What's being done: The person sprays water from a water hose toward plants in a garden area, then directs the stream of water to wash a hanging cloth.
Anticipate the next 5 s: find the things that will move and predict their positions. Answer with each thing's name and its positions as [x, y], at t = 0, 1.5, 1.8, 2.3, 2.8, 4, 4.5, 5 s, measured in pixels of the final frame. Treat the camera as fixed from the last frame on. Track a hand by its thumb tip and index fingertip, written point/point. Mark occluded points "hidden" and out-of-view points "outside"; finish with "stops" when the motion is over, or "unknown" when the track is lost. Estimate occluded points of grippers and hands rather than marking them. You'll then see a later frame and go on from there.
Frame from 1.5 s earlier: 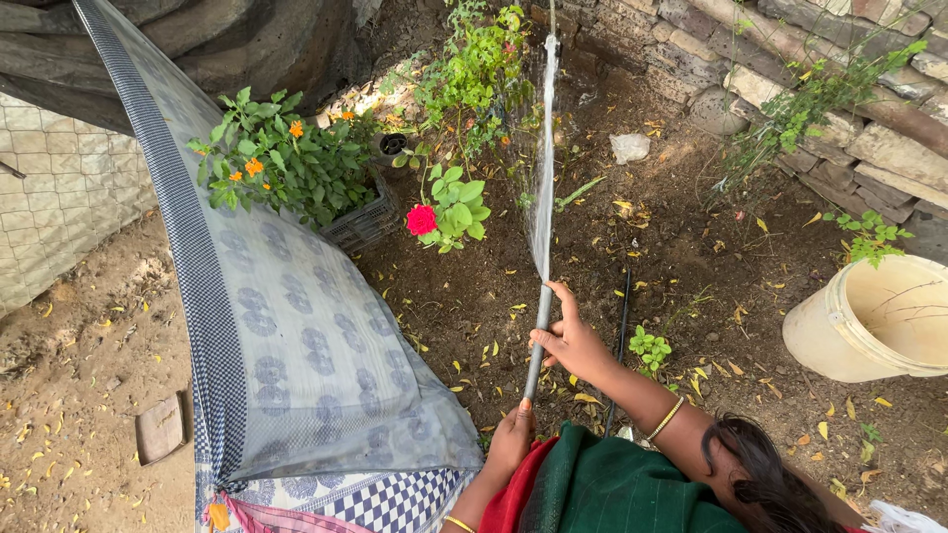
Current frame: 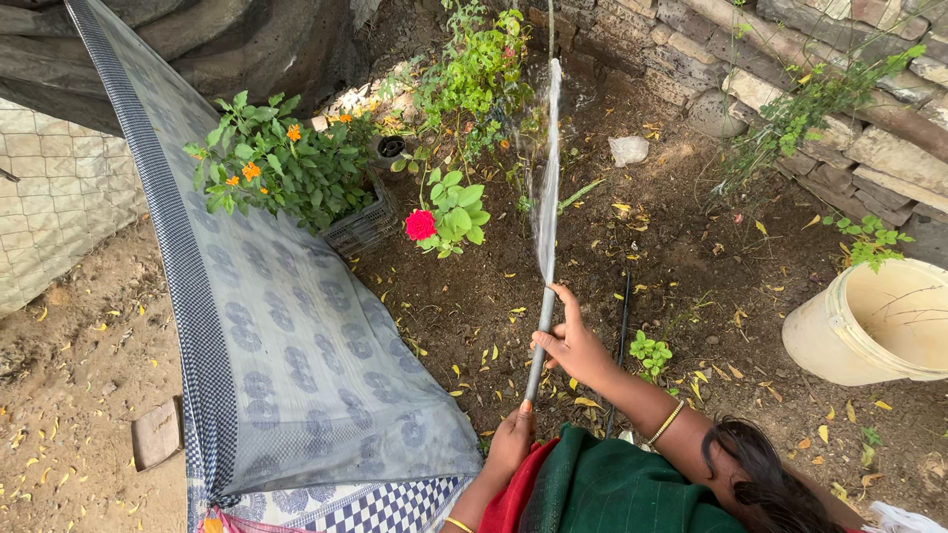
gray water hose: [539, 345] [540, 345] [540, 346] [538, 344] [542, 344] [527, 357] [513, 361] [517, 349]
left hand: [526, 405]/[531, 430] [526, 405]/[531, 428] [527, 404]/[532, 428] [523, 402]/[526, 427] [508, 435]/[501, 451] [515, 439]/[512, 464] [509, 446]/[506, 473] [492, 411]/[489, 405]
right hand: [538, 333]/[556, 285] [537, 342]/[557, 286] [538, 341]/[558, 287] [535, 339]/[557, 287] [540, 320]/[562, 271] [519, 337]/[537, 286] [506, 347]/[523, 296] [513, 329]/[537, 271]

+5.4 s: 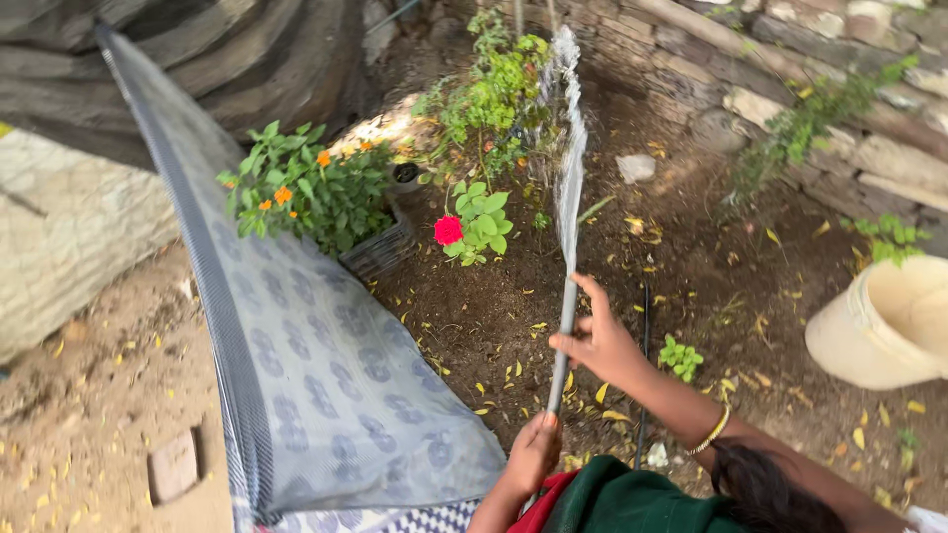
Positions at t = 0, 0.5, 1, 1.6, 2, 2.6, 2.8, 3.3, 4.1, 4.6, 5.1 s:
gray water hose: [563, 345] [582, 362] [619, 370] [650, 374] [638, 383] [613, 386] [613, 386] [611, 383] stops
left hand: [551, 418]/[554, 438] [569, 431]/[571, 460] [610, 439]/[614, 472] [654, 439]/[651, 458] [635, 444]/[631, 461] [612, 445]/[615, 465] [609, 443]/[610, 464] [607, 439]/[610, 459] stops
right hand: [556, 339]/[579, 277] [596, 371]/[600, 299] [636, 382]/[634, 307] [663, 388]/[659, 313] [648, 392]/[651, 326] [622, 391]/[625, 329] [621, 392]/[625, 330] [619, 388]/[624, 328] stops

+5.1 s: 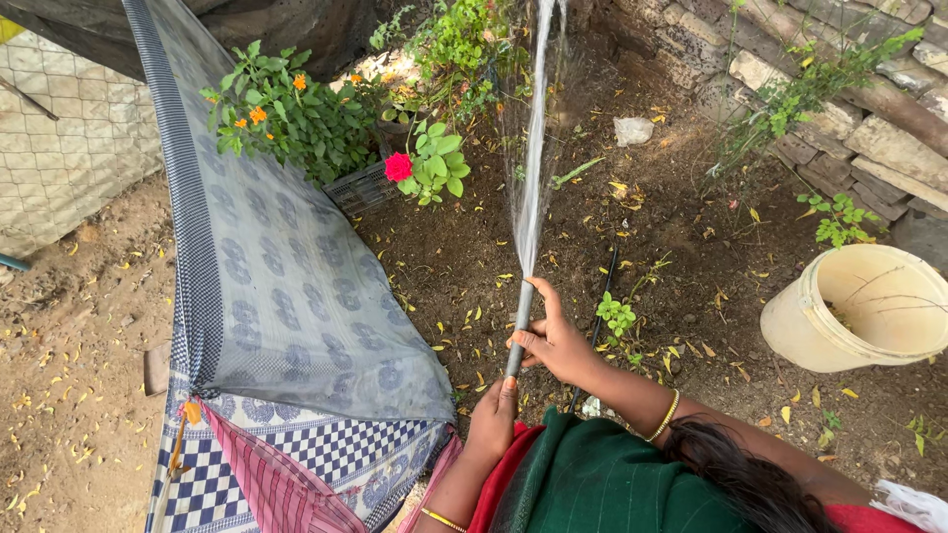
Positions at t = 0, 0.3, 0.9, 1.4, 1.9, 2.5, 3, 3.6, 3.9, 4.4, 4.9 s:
gray water hose: [520, 329] [522, 330] [539, 291] [535, 311] [539, 319] [539, 321] [538, 323] [536, 325] [536, 324] [533, 326] [529, 326]
left hand: [511, 382]/[515, 403] [514, 382]/[517, 401] [523, 342]/[524, 363] [527, 362]/[531, 383] [529, 368]/[531, 386] [529, 369]/[531, 388] [529, 372]/[531, 389] [526, 374]/[530, 385] [526, 374]/[529, 388] [525, 375]/[529, 392] [522, 376]/[525, 396]
right hand: [518, 332]/[534, 279] [521, 333]/[536, 280] [539, 295]/[559, 244] [533, 315]/[549, 262] [537, 322]/[555, 271] [538, 325]/[555, 273] [538, 329]/[555, 276] [535, 330]/[551, 277] stops

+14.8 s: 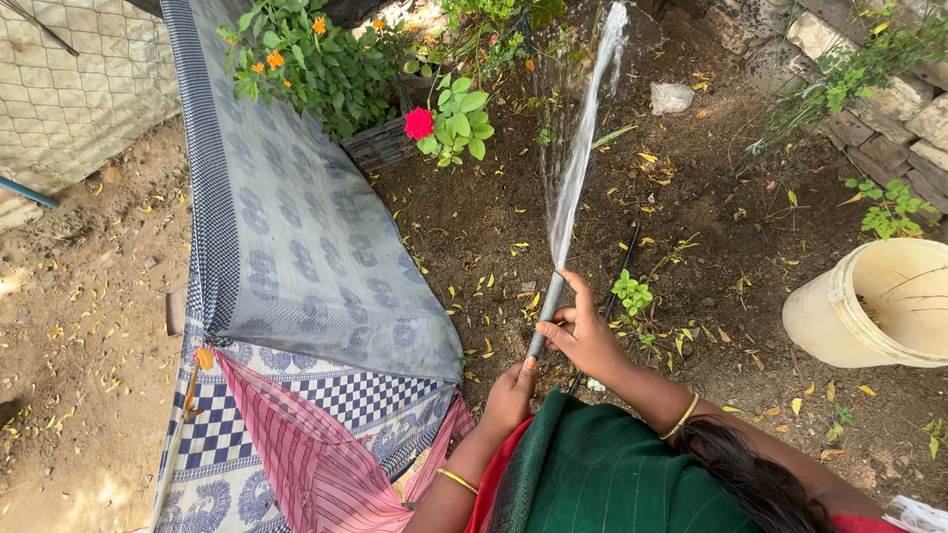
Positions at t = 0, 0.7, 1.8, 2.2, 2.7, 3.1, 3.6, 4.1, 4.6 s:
gray water hose: [547, 315] [544, 317] [548, 319] [548, 317] [547, 316] [545, 316] [532, 309] [494, 297] [479, 301]
left hand: [532, 363]/[533, 383] [531, 365]/[534, 386] [533, 365]/[536, 387] [533, 363]/[535, 385] [533, 364]/[537, 382] [532, 364]/[535, 383] [519, 357]/[522, 379] [481, 344]/[483, 365] [470, 344]/[471, 365]
right hand: [542, 325]/[565, 270] [540, 327]/[562, 273] [543, 329]/[567, 275] [543, 328]/[566, 272] [543, 329]/[564, 273] [541, 329]/[562, 274] [526, 322]/[550, 266] [484, 310]/[513, 256] [459, 314]/[492, 261]

